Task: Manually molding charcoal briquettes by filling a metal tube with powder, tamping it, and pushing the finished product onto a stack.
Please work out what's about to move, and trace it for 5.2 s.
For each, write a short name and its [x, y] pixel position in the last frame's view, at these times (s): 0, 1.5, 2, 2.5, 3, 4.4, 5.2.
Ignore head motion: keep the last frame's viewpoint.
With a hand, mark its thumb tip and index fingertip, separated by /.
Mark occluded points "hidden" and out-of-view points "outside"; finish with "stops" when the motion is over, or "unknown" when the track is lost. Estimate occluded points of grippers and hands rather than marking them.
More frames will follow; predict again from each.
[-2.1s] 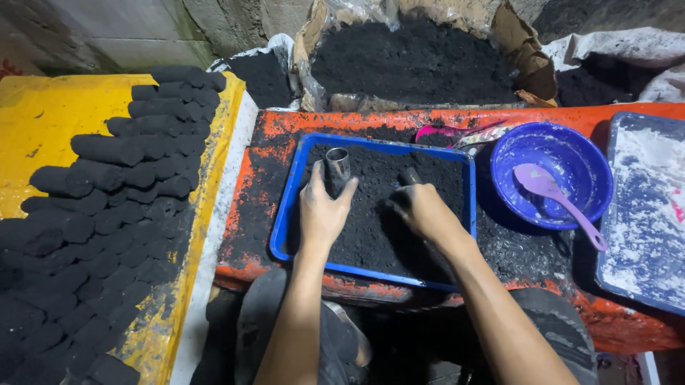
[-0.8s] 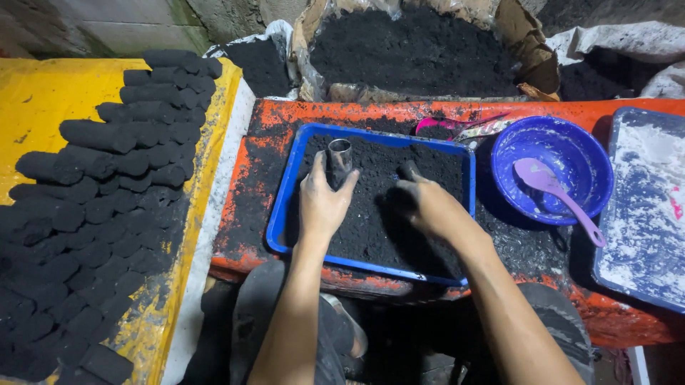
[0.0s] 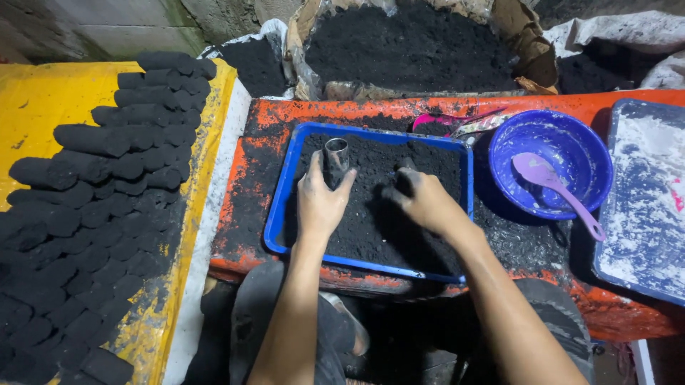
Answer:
right hand: [394, 198]/[396, 181] [391, 196]/[389, 176] [413, 238]/[410, 219] [394, 240]/[394, 224] [392, 206]/[387, 190] [371, 221]/[362, 203] [405, 205]/[413, 183]

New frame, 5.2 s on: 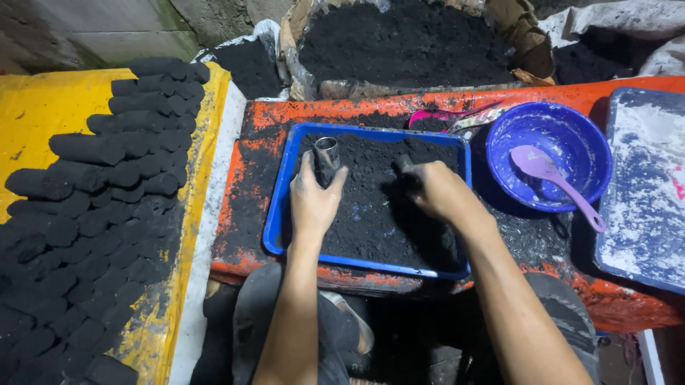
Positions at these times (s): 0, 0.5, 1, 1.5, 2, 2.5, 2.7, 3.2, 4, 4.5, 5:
right hand: [402, 203]/[410, 180] [391, 212]/[395, 200] [400, 205]/[405, 183] [404, 202]/[398, 164] [408, 199]/[402, 161] [393, 176]/[387, 157] [385, 185]/[381, 166] [382, 180]/[383, 158] [393, 186]/[396, 163] [393, 185]/[394, 165] [395, 179]/[396, 171]

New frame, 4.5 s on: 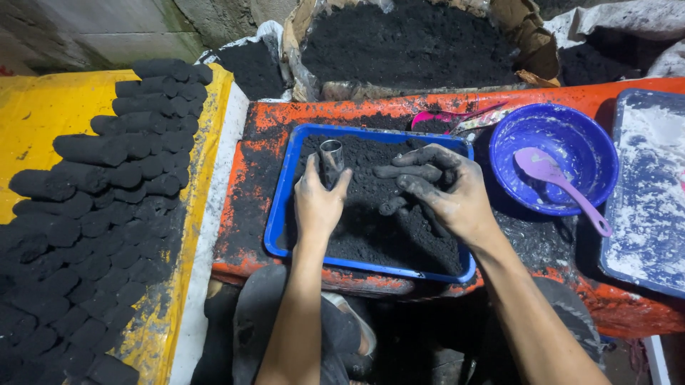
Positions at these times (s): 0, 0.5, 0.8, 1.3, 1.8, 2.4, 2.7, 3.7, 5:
metal tube mold: [332, 159] [332, 159] [333, 160] [335, 160] [334, 160] [336, 159] [337, 160] [328, 157] [315, 154]
left hand: [345, 171]/[316, 156] [346, 170]/[315, 156] [346, 171]/[316, 155] [347, 172]/[321, 156] [345, 172]/[323, 160] [346, 172]/[325, 162] [345, 173]/[324, 160] [340, 170]/[312, 153] [329, 167]/[305, 153]
right hand: [395, 186]/[396, 166] [397, 180]/[398, 173] [394, 178]/[381, 181] [399, 196]/[394, 178] [395, 190]/[379, 182] [399, 184]/[377, 174] [403, 179]/[406, 160] [414, 184]/[412, 162] [369, 188]/[361, 183]

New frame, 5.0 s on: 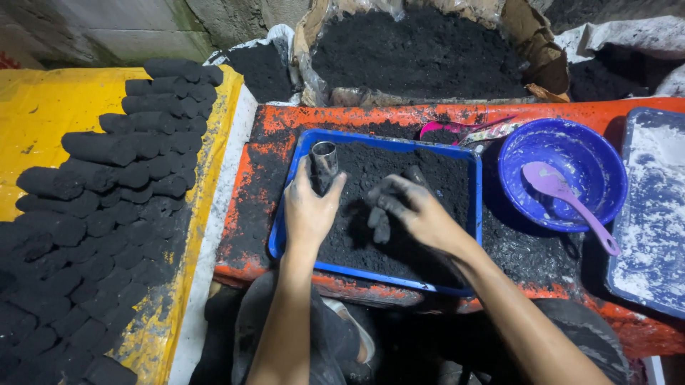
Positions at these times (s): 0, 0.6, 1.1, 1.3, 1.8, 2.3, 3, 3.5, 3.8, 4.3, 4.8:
left hand: [338, 175]/[315, 160] [349, 172]/[323, 154] [355, 174]/[324, 154] [352, 176]/[323, 155] [345, 175]/[320, 155] [351, 172]/[317, 156] [351, 174]/[319, 155] [339, 171]/[315, 155] [341, 171]/[316, 154] [332, 168]/[307, 153] [330, 166]/[302, 151]
right hand: [379, 198]/[370, 192] [434, 235]/[446, 173] [426, 204]/[461, 189] [422, 185]/[443, 180] [400, 182]/[411, 173] [420, 211]/[424, 180] [405, 207]/[403, 197] [353, 257]/[336, 229] [358, 241]/[348, 223] [354, 229]/[350, 217] [354, 223]/[339, 209]

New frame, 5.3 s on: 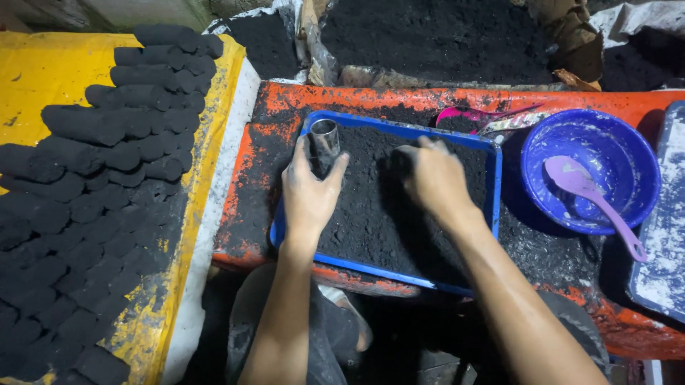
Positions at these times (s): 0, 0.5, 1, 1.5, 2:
right hand: [407, 172]/[411, 159] [401, 173]/[407, 161] [420, 179]/[421, 156] [423, 183]/[422, 161] [418, 175]/[416, 169]

